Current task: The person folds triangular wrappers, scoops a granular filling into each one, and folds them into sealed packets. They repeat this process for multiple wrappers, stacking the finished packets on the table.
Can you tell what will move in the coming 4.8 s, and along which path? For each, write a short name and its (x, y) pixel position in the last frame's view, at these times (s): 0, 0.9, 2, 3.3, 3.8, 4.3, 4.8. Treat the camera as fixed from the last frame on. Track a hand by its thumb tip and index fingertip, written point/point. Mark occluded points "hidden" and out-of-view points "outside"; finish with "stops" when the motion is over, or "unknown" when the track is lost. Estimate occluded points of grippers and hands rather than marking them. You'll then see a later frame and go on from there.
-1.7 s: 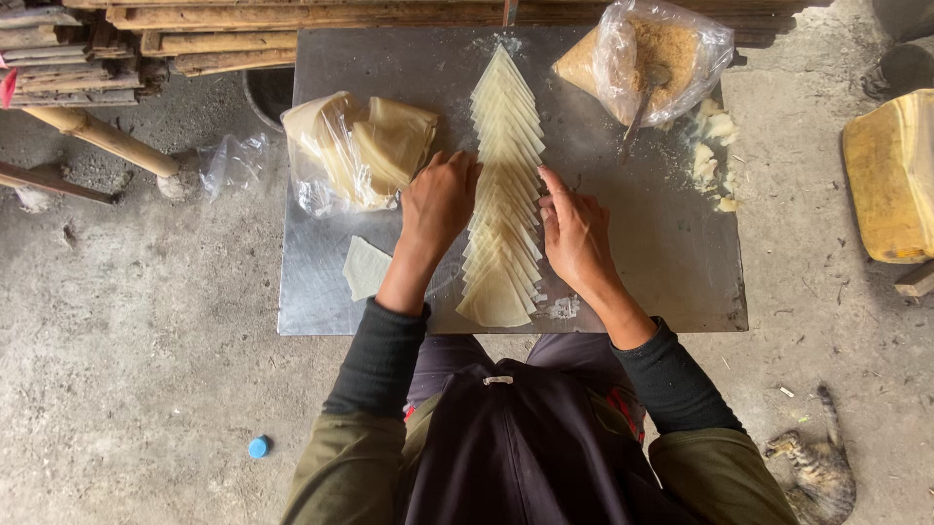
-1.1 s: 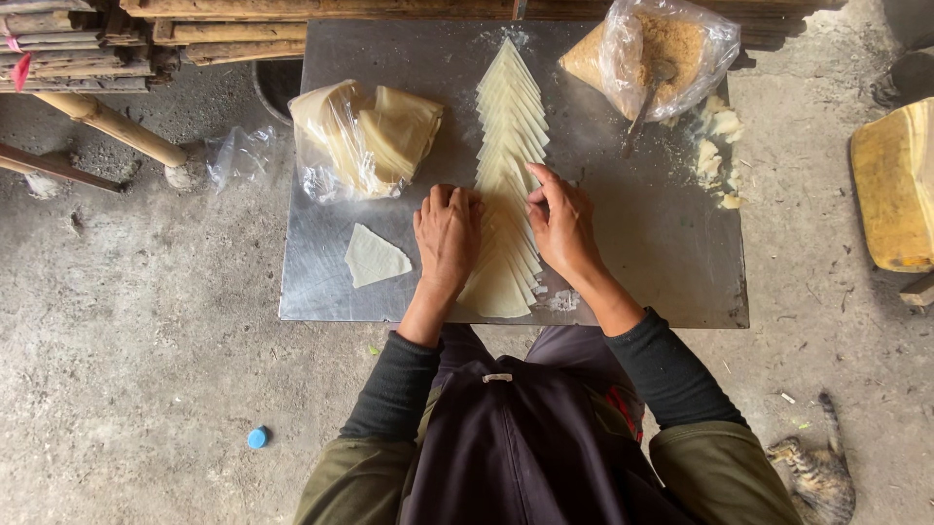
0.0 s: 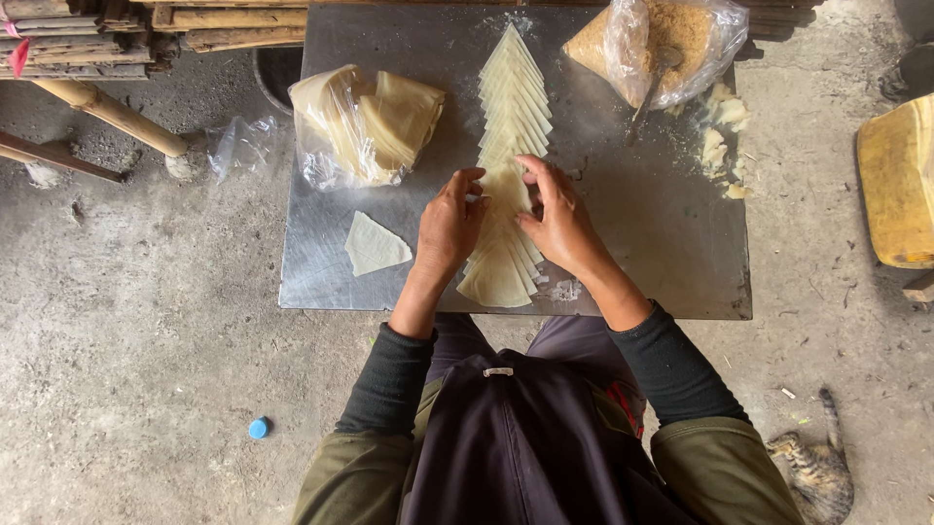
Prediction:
fanned bunch of triangular wrappers: (504, 197) (538, 161) (548, 99) stops
small stack of triangular wrappers: (498, 267) (498, 267) (508, 268) (556, 143) stops
pale triangular wrapper: (495, 277) (495, 277) (507, 280) (557, 150) (553, 151) (582, 121) (579, 136)
left hand: (486, 199)/(478, 173) (518, 148)/(520, 130) (491, 274)/(475, 247) (506, 164)/(509, 146) (505, 199)/(509, 187) (536, 218)/(527, 178) (501, 200)/(496, 185)
right hand: (519, 216)/(522, 154) (558, 161)/(568, 107) (527, 277)/(535, 228) (568, 183)/(564, 139) (573, 150)/(572, 122) (607, 116)/(615, 79) (595, 145)/(593, 117)

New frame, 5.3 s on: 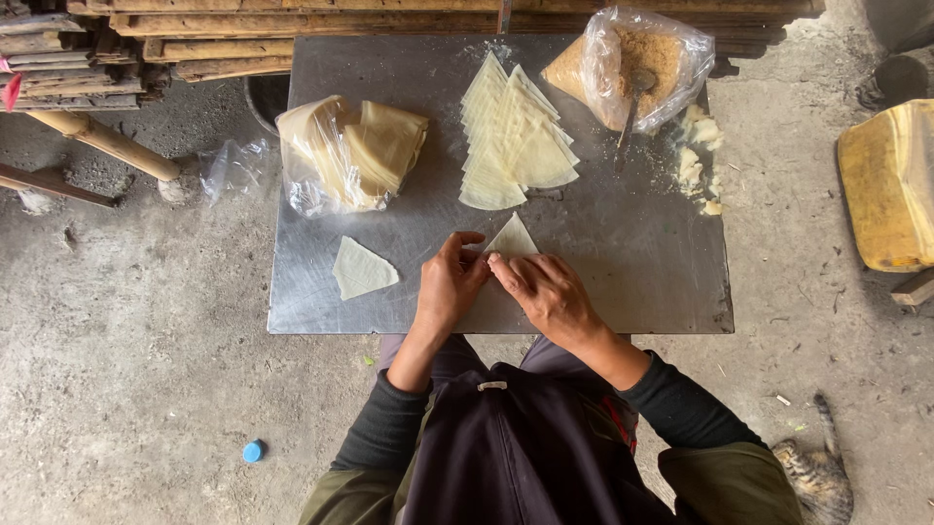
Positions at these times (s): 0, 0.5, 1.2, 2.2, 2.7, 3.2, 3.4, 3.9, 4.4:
metal spoon: (630, 117) (630, 117) (680, 78) (694, 96) (644, 179) (568, 264) (561, 268) (559, 272) (672, 187)
right hand: (515, 275)/(498, 254) (621, 178)/(615, 141) (691, 84)/(689, 75) (737, 86)/(726, 93) (705, 187)/(694, 185) (614, 277)/(606, 266) (602, 289)/(599, 275) (595, 300)/(595, 290) (730, 223)/(724, 209)

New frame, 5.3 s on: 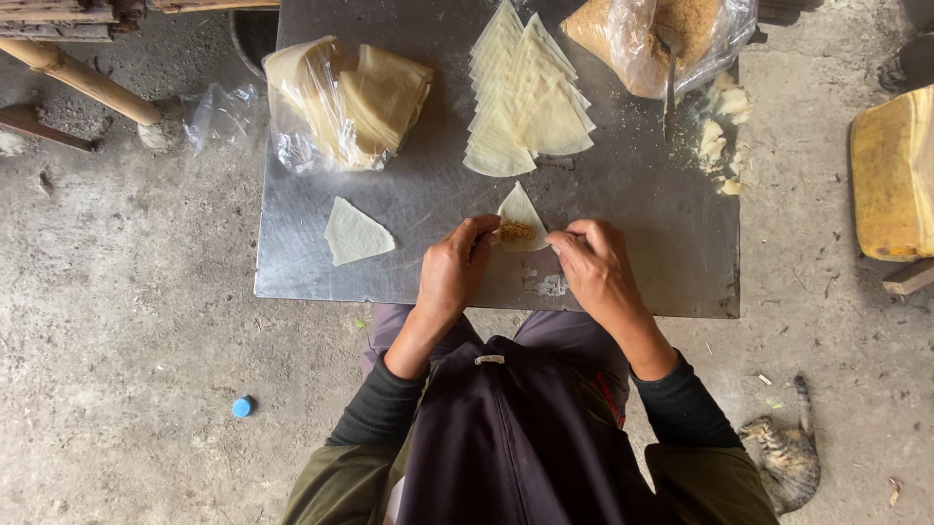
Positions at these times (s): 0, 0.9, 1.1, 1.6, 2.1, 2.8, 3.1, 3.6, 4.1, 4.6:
left hand: (492, 237)/(493, 220) (492, 236)/(485, 202) (504, 235)/(498, 204) (509, 230)/(506, 200) (506, 240)/(496, 205) (508, 241)/(511, 223) (509, 244)/(514, 227) (508, 241)/(512, 229) (513, 254)/(514, 232) (514, 254)/(516, 227)
right hand: (559, 253)/(551, 238) (547, 233)/(541, 216) (549, 233)/(544, 216) (544, 238)/(542, 218) (536, 239)/(541, 219) (538, 245)/(529, 232) (532, 246)/(529, 235) (541, 250)/(534, 237) (541, 246)/(535, 234) (535, 242)/(531, 229)

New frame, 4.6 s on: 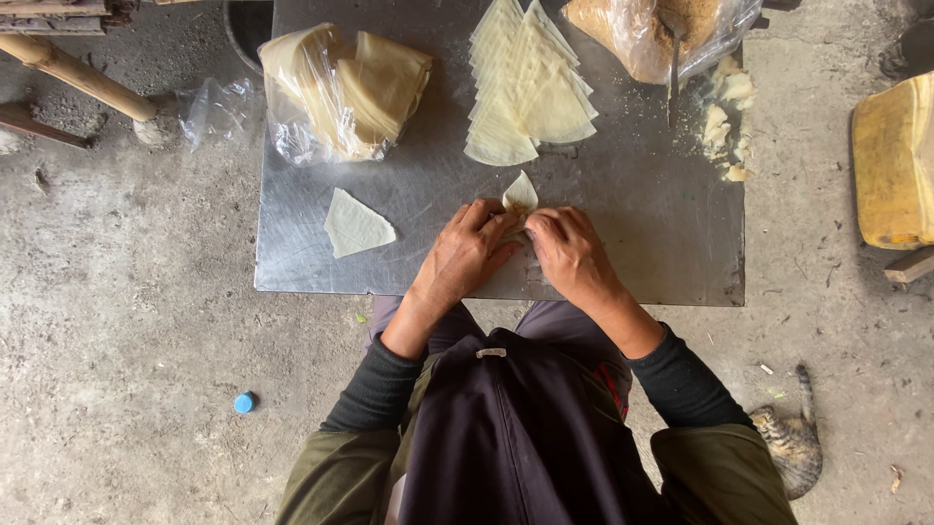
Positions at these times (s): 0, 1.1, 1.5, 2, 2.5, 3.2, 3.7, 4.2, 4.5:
pale triangular wrapper: (520, 203) (518, 199) (520, 198) (519, 199) (517, 197) (515, 191) (514, 194) (514, 189) (513, 185)
left hand: (512, 244)/(514, 216) (508, 200)/(502, 193) (508, 218)/(516, 203) (507, 209)/(511, 202) (511, 200)/(506, 190) (509, 199)/(505, 188) (508, 193)/(503, 185) (511, 189)/(501, 183) (504, 183)/(501, 176)
right hand: (533, 232)/(529, 219) (531, 215)/(527, 201) (530, 222)/(527, 207) (524, 216)/(528, 208) (519, 212)/(525, 204) (516, 207)/(521, 196) (517, 202)/(523, 189) (522, 198)/(525, 179) (523, 191)/(525, 180)

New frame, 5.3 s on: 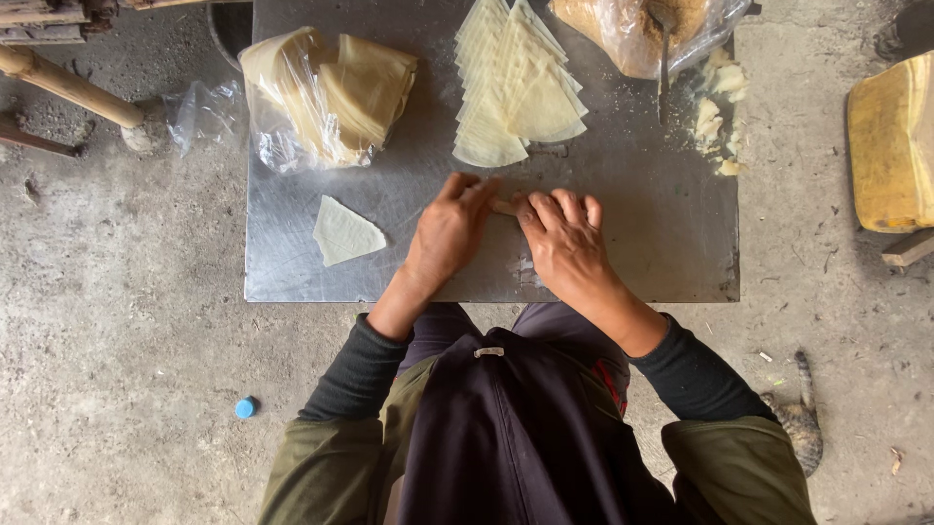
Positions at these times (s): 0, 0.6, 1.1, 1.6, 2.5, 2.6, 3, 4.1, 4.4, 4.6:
pale triangular wrapper: (505, 206) (507, 193) (534, 317) hidden hidden hidden hidden hidden hidden hidden
pale triangular wrapper: hidden hidden hidden hidden (546, 105) (546, 107) (578, 75) (605, 3) (510, 183) (513, 200)
left hand: (489, 202)/(496, 181) (490, 204)/(495, 180) (462, 191)/(463, 170) (461, 160)/(448, 143) (495, 142)/(506, 118) (496, 141)/(508, 117) (489, 146)/(508, 119) (513, 147)/(516, 118) (488, 172)/(488, 160) (489, 209)/(479, 189)
right hand: (532, 227)/(520, 198) (517, 214)/(517, 187) (554, 324)/(546, 315) (525, 304)/(531, 305) (550, 118)/(553, 118) (561, 105)/(568, 104) (605, 70)/(604, 76) outside (529, 196)/(532, 196) (514, 237)/(514, 227)

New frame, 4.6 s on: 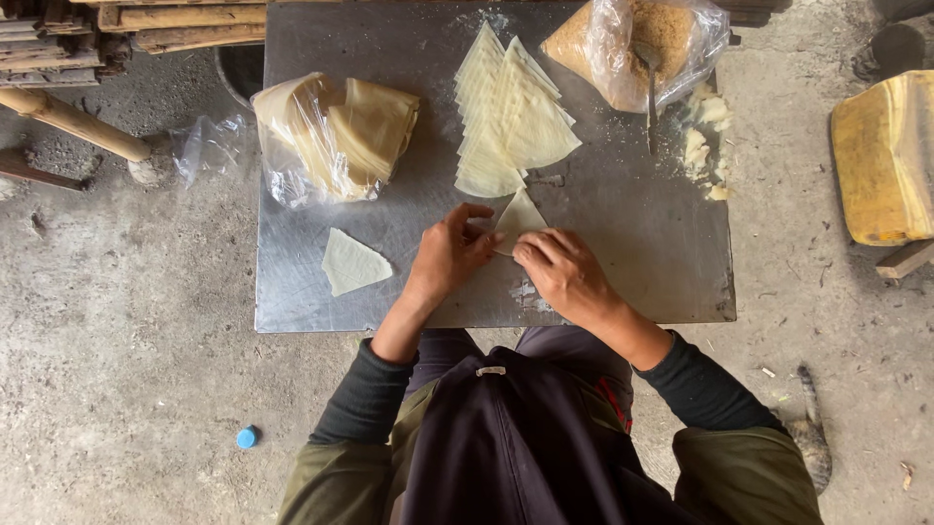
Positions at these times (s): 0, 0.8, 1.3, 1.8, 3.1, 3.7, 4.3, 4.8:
metal spoon: (651, 98) (688, 67) (707, 63) (708, 132) (680, 171) (656, 101) stops
left hand: (497, 233)/(486, 213) (502, 245)/(491, 223) (502, 243)/(490, 224) (497, 238)/(486, 221) (493, 232)/(486, 222) (495, 239)/(496, 224) (506, 240)/(504, 226) (512, 247)/(512, 232)
right hand: (521, 258)/(522, 249) (688, 78)/(694, 66) (743, 61)/(731, 60) (769, 143)/(757, 142) (740, 216)/(729, 200) (634, 184)/(657, 140) (555, 245)/(551, 234) (533, 253)/(533, 236)

